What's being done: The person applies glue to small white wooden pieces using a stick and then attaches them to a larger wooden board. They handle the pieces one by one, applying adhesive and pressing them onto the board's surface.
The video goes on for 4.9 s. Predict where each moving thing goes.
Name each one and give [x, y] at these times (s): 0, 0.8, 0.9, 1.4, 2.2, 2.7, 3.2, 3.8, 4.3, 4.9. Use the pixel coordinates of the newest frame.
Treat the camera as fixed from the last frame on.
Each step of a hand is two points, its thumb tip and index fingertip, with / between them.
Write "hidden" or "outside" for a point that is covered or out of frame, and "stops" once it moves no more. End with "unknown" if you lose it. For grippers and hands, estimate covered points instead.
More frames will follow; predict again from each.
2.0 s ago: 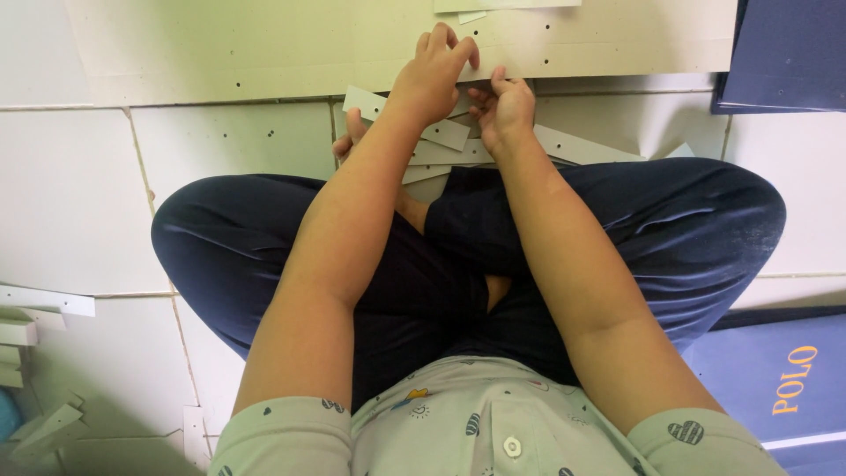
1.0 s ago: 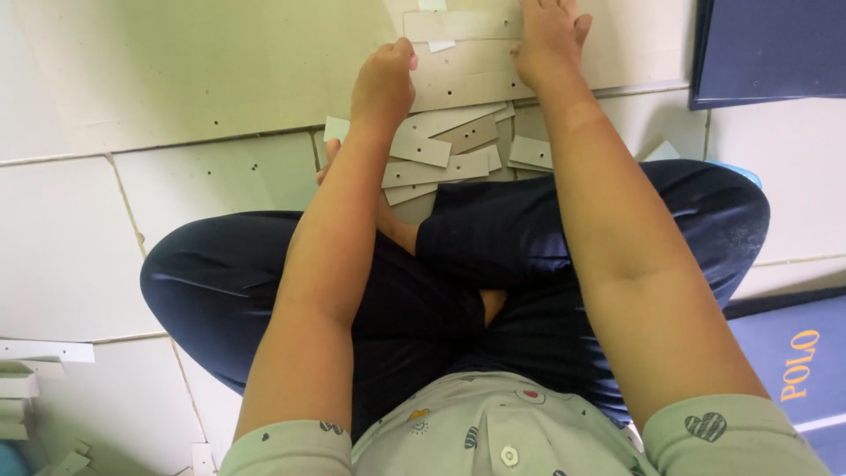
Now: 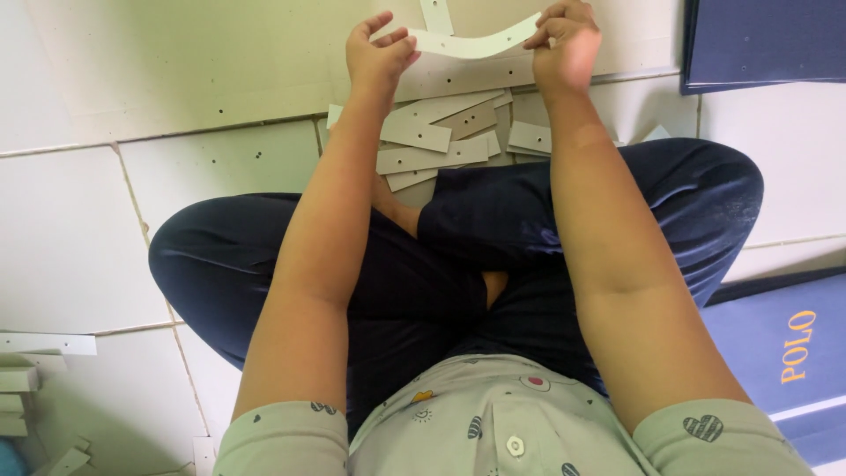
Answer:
white two-hole strip: [473, 46] [483, 28] [484, 27] [482, 53] [478, 65] stops
left hand: [411, 39]/[390, 18] [416, 38]/[394, 7] [414, 38]/[397, 8] [418, 56]/[414, 31] [413, 68]/[412, 47] [411, 71]/[411, 51] [412, 74]/[407, 53] [412, 76]/[408, 56] [409, 75]/[409, 57] [403, 75]/[406, 57]
right hand: [545, 44]/[526, 42] [556, 17]/[562, 12] [553, 17]/[560, 11] [537, 50]/[548, 47] [525, 64]/[539, 59] stops

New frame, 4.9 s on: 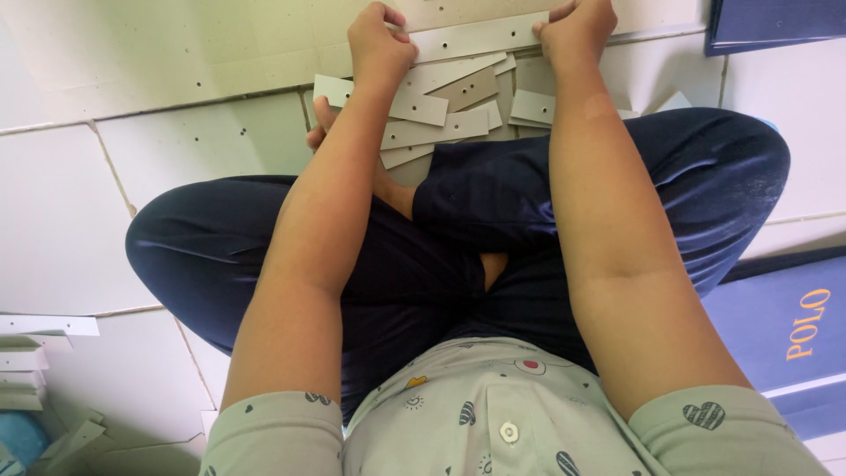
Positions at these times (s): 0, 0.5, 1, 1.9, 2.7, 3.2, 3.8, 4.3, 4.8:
white two-hole strip: [477, 38] [478, 36] [486, 36] [492, 43] [492, 42] [492, 43] [476, 48] [498, 45] [498, 45]
left hand: [399, 47]/[401, 26] [414, 42]/[405, 12] [445, 75]/[439, 39] [442, 66]/[441, 70] [417, 61]/[433, 77] [438, 46]/[430, 40] [395, 48]/[418, 44] [427, 31]/[414, 37] [430, 17]/[412, 22]
right hand: [534, 24]/[549, 22] [560, 10]/outside [542, 21]/[540, 33] [518, 23]/[527, 43] [538, 35]/[551, 36] [538, 50]/[554, 43] [513, 3]/outside [434, 21]/[446, 20] [447, 21]/outside

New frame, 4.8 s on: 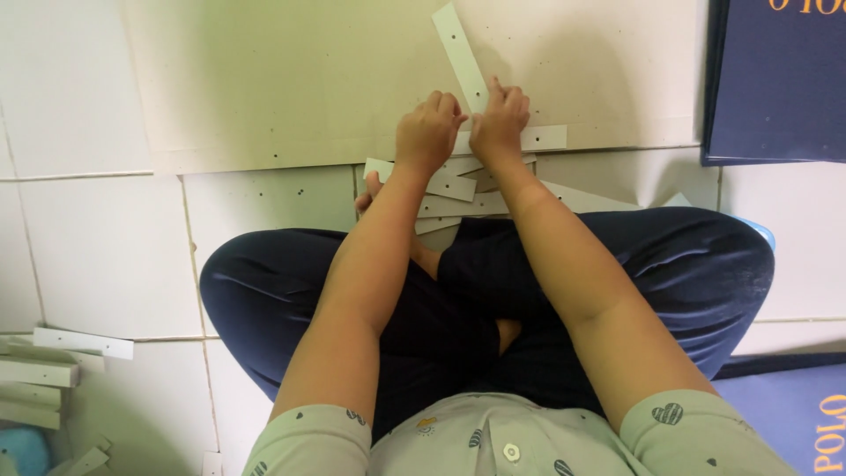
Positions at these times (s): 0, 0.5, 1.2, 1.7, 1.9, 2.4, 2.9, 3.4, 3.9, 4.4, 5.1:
white two-hole strip: [461, 59] [484, 76] [729, 321] [718, 274] [749, 283] [684, 259] [660, 240] [703, 248] [703, 277] [707, 278] [720, 278]
thin glue applicator stick: hidden hidden hidden [729, 281] [731, 286] [735, 271] [744, 248] outside outside [795, 301] [829, 300]
left hand: [463, 113]/[448, 115] [455, 106]/[455, 105] [670, 277]/[638, 283] [668, 259]/[668, 245] [693, 262]/[698, 249] [612, 238]/[629, 233] [585, 229]/[599, 220] [622, 243]/[646, 238] [621, 259]/[636, 256] [620, 262]/[630, 256] [639, 273]/[638, 255]
right hand: [477, 115]/[492, 77] [555, 89]/[551, 88] [804, 352]/[791, 364] [751, 303]/[775, 320] [752, 299]/[748, 300] [738, 267]/[741, 271] [768, 254]/[763, 260] outside outside outside outside

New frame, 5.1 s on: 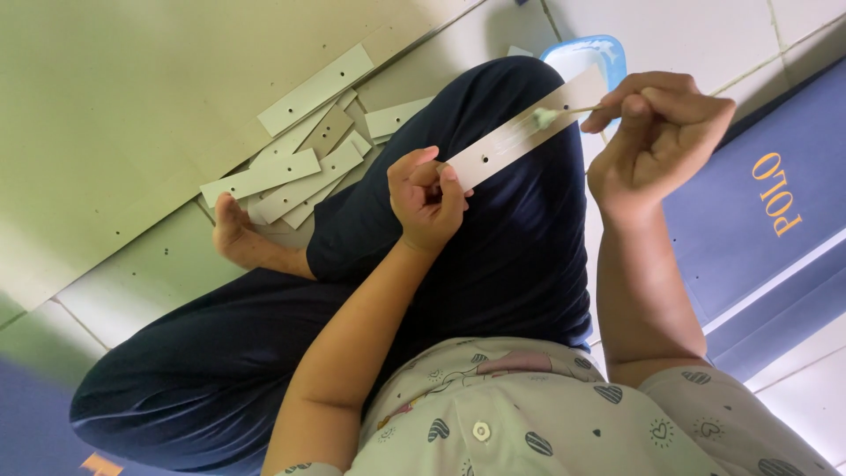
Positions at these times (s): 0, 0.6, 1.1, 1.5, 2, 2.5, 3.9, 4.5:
thin glue applicator stick: [591, 108] [590, 100] [584, 104] [596, 96] [599, 96] [538, 115] [605, 77] [588, 101]
right hand: [645, 93]/[646, 104] [660, 65]/[665, 76] [652, 60]/[650, 73] [670, 48]/[673, 63] [672, 49]/[683, 64] [609, 66]/[617, 78] [676, 21]/[683, 43] [650, 60]/[657, 75]

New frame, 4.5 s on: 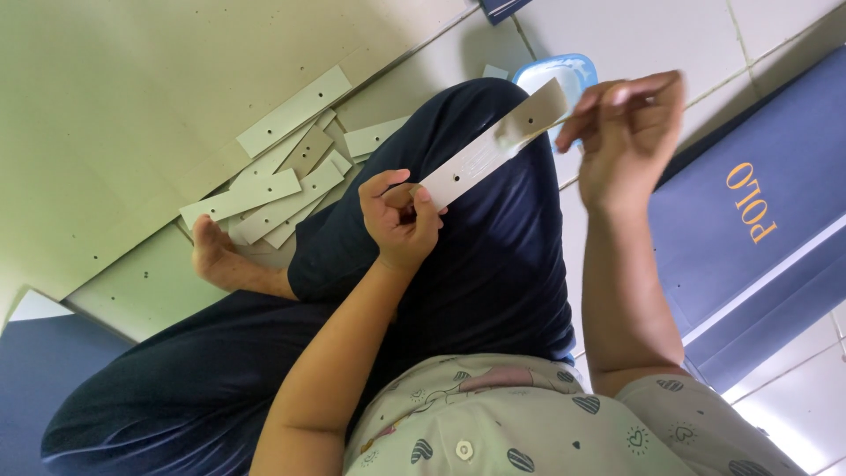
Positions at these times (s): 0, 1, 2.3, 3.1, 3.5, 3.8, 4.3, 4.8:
thin glue applicator stick: [556, 124] [558, 102] [506, 144] [583, 105] [570, 123] [510, 160] [511, 136] [561, 102]
right hand: [613, 85]/[621, 100] [614, 60]/[624, 76] [555, 88]/[568, 103] [640, 64]/[656, 76] [620, 89]/[627, 96] [567, 114]/[576, 124] [568, 100]/[578, 107] [616, 71]/[630, 79]

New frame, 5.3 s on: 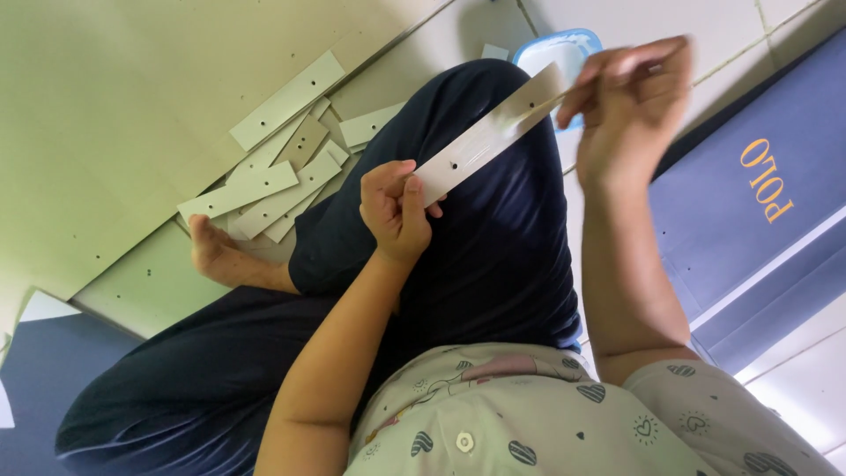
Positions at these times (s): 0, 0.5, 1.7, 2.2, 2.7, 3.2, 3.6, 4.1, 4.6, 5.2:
white two-hole strip: [490, 136] [486, 127] [277, 298] outside outside [9, 332] [63, 271] [113, 235] [113, 237] [106, 251]
thin glue applicator stick: [556, 99] [680, 47] [592, 146] [592, 146] hidden hidden hidden hidden hidden hidden
flat navy POLO paper bag: [53, 377] [53, 377] [53, 377] [53, 377] [53, 377] [53, 377] [53, 377] [53, 377] outside outside
left hand: [409, 179]/[409, 169] [399, 184]/[391, 173] [98, 470]/[161, 391] outside outside outside [61, 328]/[63, 332] [136, 297]/[130, 307] [89, 312]/[87, 313] [70, 295]/[68, 315]
right hand: [604, 66]/[621, 73] [753, 58]/[750, 68] [400, 192]/[424, 175] [64, 326]/[11, 302] [71, 311]/[24, 298] [74, 286]/[30, 272] [94, 260]/[62, 241] [133, 236]/[111, 217] [139, 238]/[119, 218] [134, 243]/[109, 228]

